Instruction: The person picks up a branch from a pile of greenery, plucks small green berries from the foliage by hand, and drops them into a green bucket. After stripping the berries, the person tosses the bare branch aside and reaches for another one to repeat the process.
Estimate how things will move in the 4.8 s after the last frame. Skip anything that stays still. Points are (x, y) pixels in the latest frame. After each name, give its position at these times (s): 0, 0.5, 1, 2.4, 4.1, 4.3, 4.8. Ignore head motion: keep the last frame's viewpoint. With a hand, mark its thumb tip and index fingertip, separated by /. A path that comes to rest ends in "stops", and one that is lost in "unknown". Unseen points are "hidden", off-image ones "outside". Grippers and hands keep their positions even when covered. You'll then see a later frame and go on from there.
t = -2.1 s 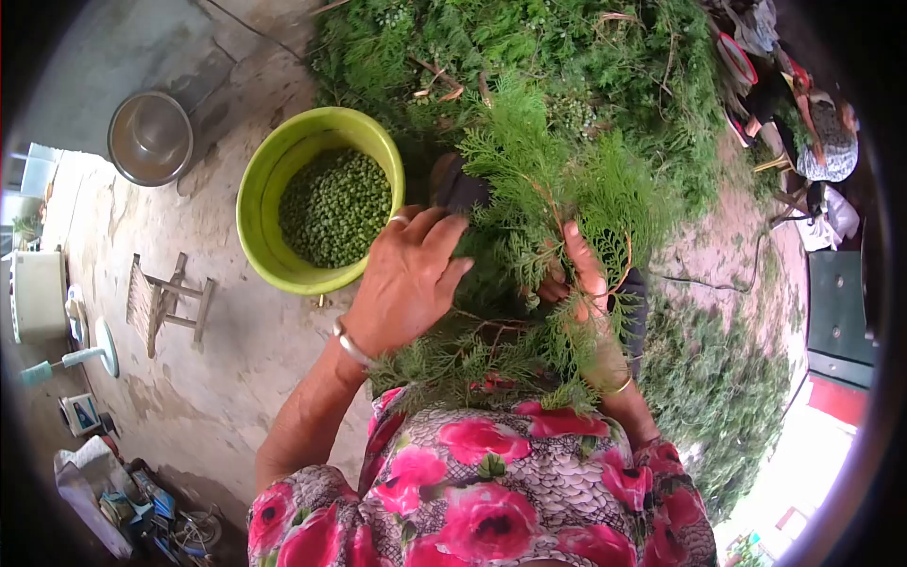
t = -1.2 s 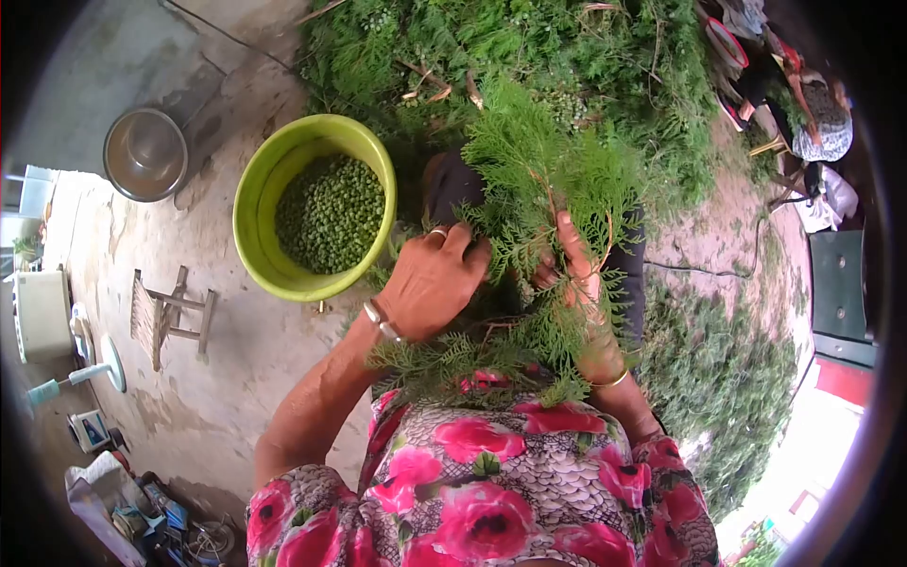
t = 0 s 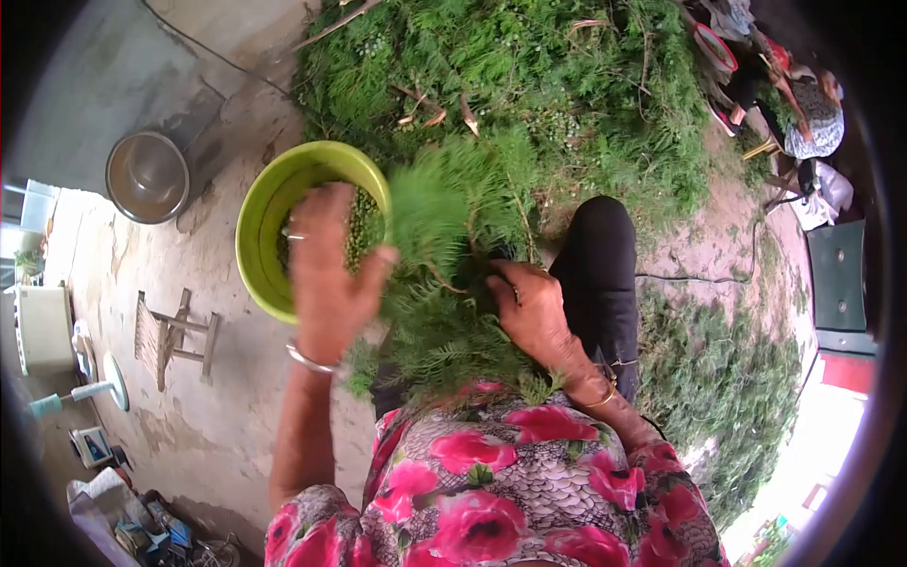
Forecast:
large leafy cypress branch: (453, 283) (495, 257) (571, 106) (521, 197) (498, 233) (502, 200) (625, 145)
left hand: (389, 247)/(348, 185) (464, 325)/(467, 285) (425, 257)/(411, 225) (500, 200)/(501, 194) (511, 272)/(529, 258) (512, 226)/(528, 204) (454, 184)/(470, 200)
right hand: (495, 279)/(497, 264) (561, 231)/(554, 237) (649, 191)/(643, 166) (594, 281)/(599, 261) (579, 334)/(606, 285) (630, 340)/(642, 321) (618, 201)/(603, 218)

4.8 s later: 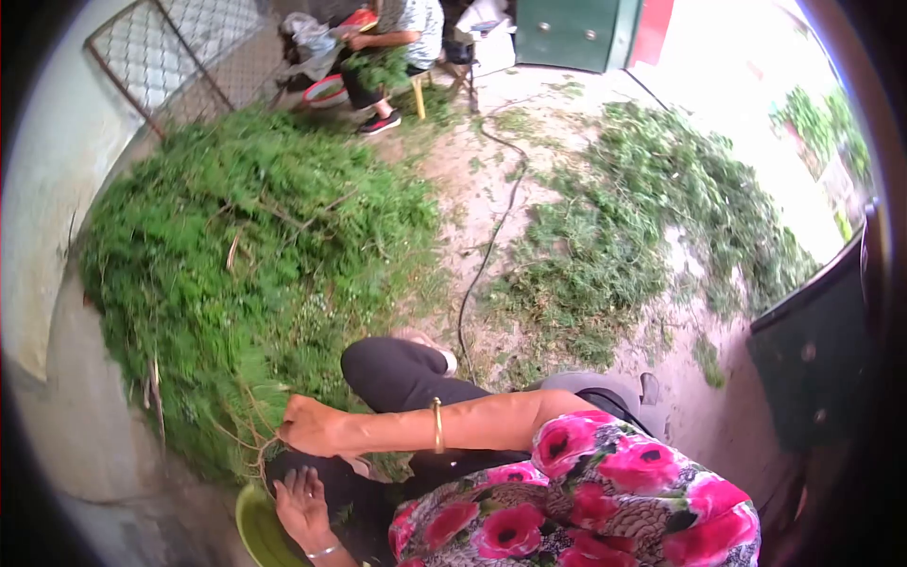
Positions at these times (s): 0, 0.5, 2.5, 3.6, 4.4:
large leafy cypress branch: (248, 404) (674, 113) hidden hidden hidden
left hand: (268, 481)/(291, 468) (284, 470)/(293, 465) (385, 395)/(373, 386) (251, 335)/(252, 333) (288, 325)/(290, 325)
right hand: (280, 429)/(296, 435) (725, 158)/(706, 158) (285, 301)/(291, 311) (287, 284)/(284, 287) (284, 280)/(278, 284)

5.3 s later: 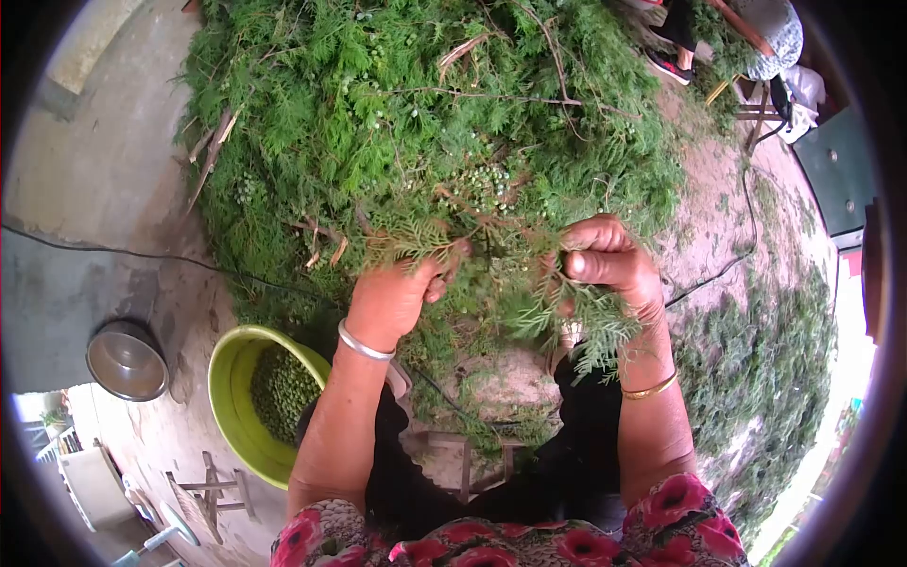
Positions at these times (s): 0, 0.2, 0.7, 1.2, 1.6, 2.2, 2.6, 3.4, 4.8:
small cypress sprig with berries: (517, 269) (500, 272) (465, 264) (488, 258) (482, 261) (499, 265) (496, 264) (515, 260) (501, 263)
left hand: (451, 271)/(451, 239) (460, 247)/(455, 220) (471, 251)/(466, 251) (419, 220)/(422, 218) (446, 237)/(441, 250) (454, 256)/(451, 258) (461, 250)/(460, 236) (454, 252)/(461, 230) (479, 255)/(480, 256)
right hand: (573, 273)/(550, 270) (547, 295)/(532, 285) (475, 290)/(479, 259) (498, 236)/(492, 239) (500, 236)/(489, 230) (511, 222)/(510, 231) (512, 229)/(504, 224) (520, 217)/(532, 208) (500, 231)/(498, 239)

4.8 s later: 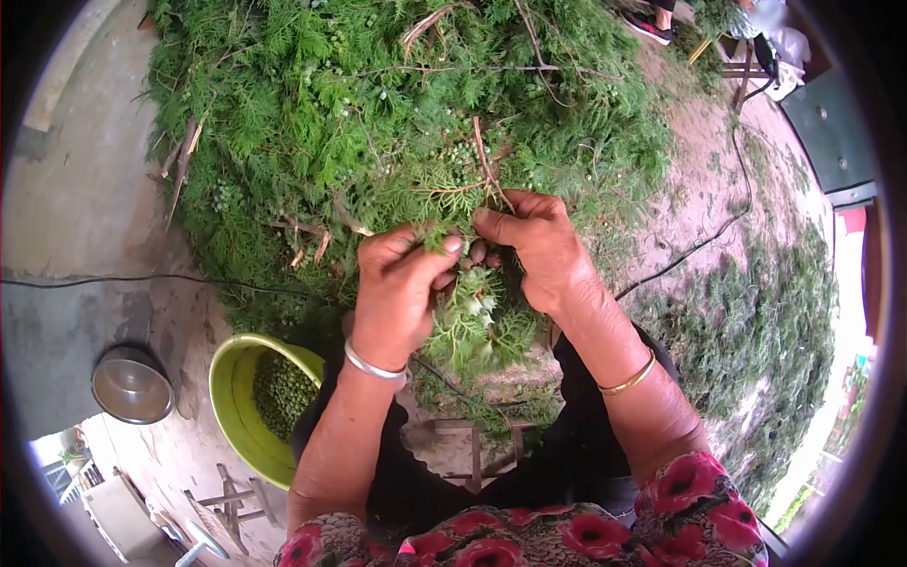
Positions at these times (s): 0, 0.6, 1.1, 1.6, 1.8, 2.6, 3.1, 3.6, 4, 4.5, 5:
small cypress sprig with berries: (482, 248) (466, 229) (468, 233) (489, 240) (484, 224) (508, 221) (503, 220) (490, 223) (485, 228) (525, 228) (523, 230)
handful of green berries: hidden (338, 243) (384, 240) (426, 238) (434, 248) (460, 282) (426, 244) (427, 260) (445, 245) (447, 249) (448, 254)
left hand: (456, 243)/(458, 243) (325, 203)/(338, 203) (459, 258)/(457, 239) (423, 240)/(430, 222) (443, 247)/(446, 241) (464, 266)/(472, 266) (397, 211)/(441, 202) (423, 227)/(425, 220) (450, 237)/(456, 236) (444, 239)/(449, 233) (502, 272)/(495, 261)
right hand: (476, 213)/(476, 222) (487, 203)/(486, 198) (471, 226)/(475, 237) (502, 199)/(496, 196) (464, 230)/(469, 207) (502, 185)/(505, 189) (486, 207)/(494, 203) (468, 213)/(470, 221) (473, 214)/(491, 232) (510, 170)/(532, 206) (506, 185)/(518, 210)

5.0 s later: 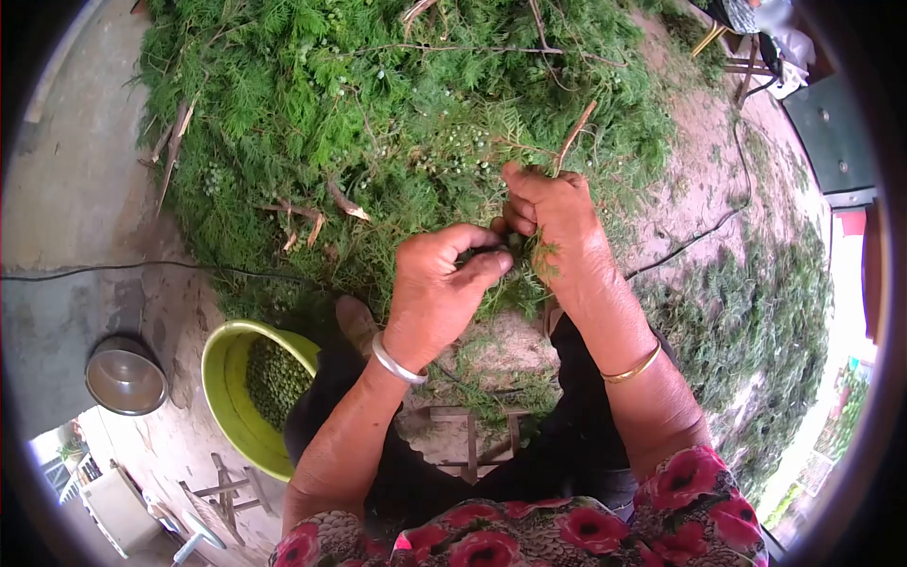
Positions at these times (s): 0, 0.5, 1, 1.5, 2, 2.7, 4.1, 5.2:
small cypress sprig with berries: (531, 213) (545, 211) (496, 216) (562, 236) (557, 188) (482, 243) (476, 240) (489, 226)
handful of green berries: (453, 236) (456, 241) (431, 247) hidden hidden hidden hidden hidden
left hand: (509, 256)/(500, 244) (440, 222)/(448, 216) (411, 215)/(430, 206) (231, 386)/(216, 366) (539, 258)/(515, 234) (440, 233)/(444, 222) (411, 216)/(418, 219) (320, 206)/(344, 209)
right hand: (513, 165)/(526, 191) (545, 136)/(554, 162) (462, 202)/(472, 210) (615, 114)/(562, 142) (558, 130)/(491, 155) (460, 221)/(461, 227) (459, 202)/(455, 213) (481, 188)/(482, 200)

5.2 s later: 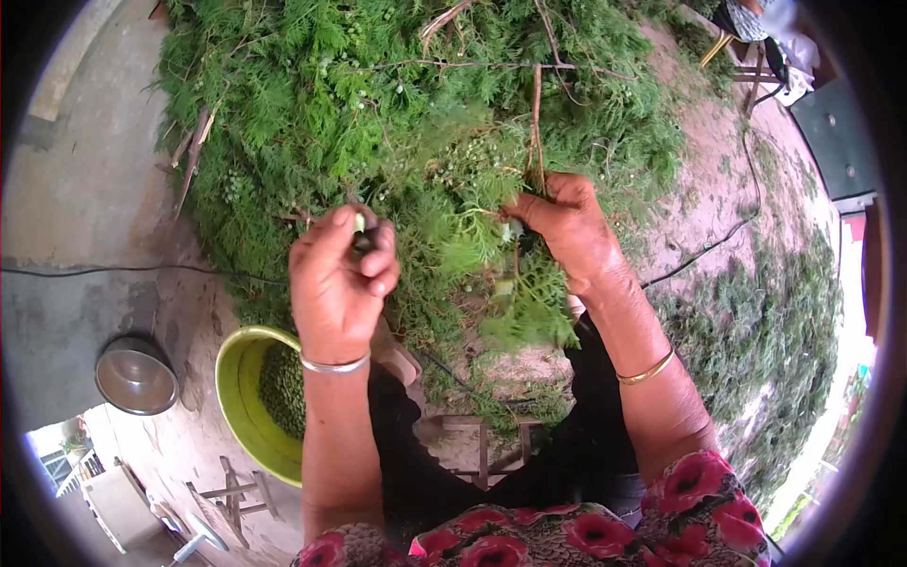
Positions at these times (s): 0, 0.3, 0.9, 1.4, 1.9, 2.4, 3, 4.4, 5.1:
small cypress sprig with berries: (507, 238) (509, 237) (510, 237) (505, 247) (504, 247) (513, 251) (510, 250) (532, 252) (490, 247)
handful of green berries: (359, 227) (381, 235) (425, 253) (438, 253) (450, 254) (440, 259) (426, 267) (458, 258) hidden
left hand: (351, 217)/(374, 220) (464, 249)/(455, 239) (413, 232)/(428, 237) (486, 258)/(476, 257) (482, 258)/(474, 249) (451, 244)/(453, 227) (430, 241)/(446, 239) (467, 263)/(471, 249) (446, 245)/(446, 246)
right hand: (500, 203)/(501, 213) (494, 203)/(497, 218) (503, 195)/(505, 210) (499, 191)/(501, 208) (502, 185)/(498, 201) (506, 186)/(491, 207) (502, 190)/(479, 213) (521, 190)/(508, 208) (467, 227)/(470, 220)

